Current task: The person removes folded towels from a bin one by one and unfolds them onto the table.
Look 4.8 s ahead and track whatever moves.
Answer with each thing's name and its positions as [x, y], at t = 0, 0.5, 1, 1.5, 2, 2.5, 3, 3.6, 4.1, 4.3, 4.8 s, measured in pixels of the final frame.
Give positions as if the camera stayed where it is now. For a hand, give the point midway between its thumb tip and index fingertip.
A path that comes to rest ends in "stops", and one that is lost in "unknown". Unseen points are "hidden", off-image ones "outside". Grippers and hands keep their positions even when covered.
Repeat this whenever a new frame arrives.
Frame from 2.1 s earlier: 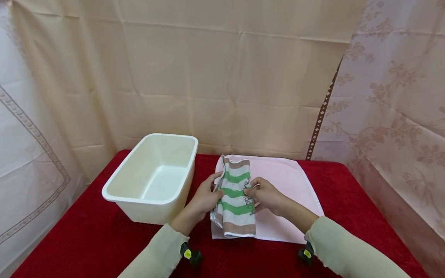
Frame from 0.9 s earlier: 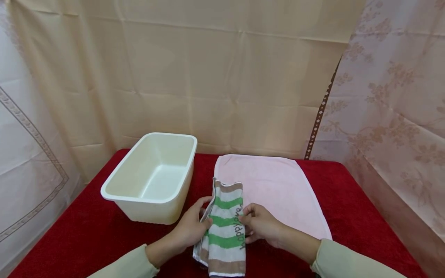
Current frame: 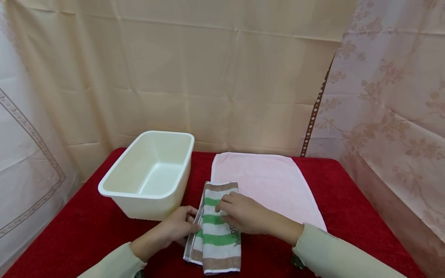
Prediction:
green, white and brown striped towel: [219, 228] [218, 228] [218, 228] [223, 226] [237, 227] stops
right hand: [220, 217] [209, 234] [212, 238] [243, 238] [276, 237] [269, 196] [268, 185] [261, 184] [225, 201] [213, 209] [205, 217]

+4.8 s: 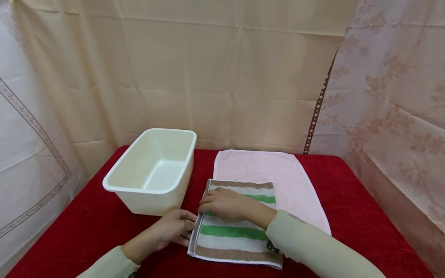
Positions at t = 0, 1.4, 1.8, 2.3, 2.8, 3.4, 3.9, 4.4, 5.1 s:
green, white and brown striped towel: [239, 223] [237, 224] [237, 222] [238, 221] [246, 221] [255, 223] [265, 223] [271, 223] [271, 223]
right hand: [206, 212] [225, 217] [243, 211] [264, 212] [290, 213] [313, 220] [336, 220] [352, 221] [341, 202]

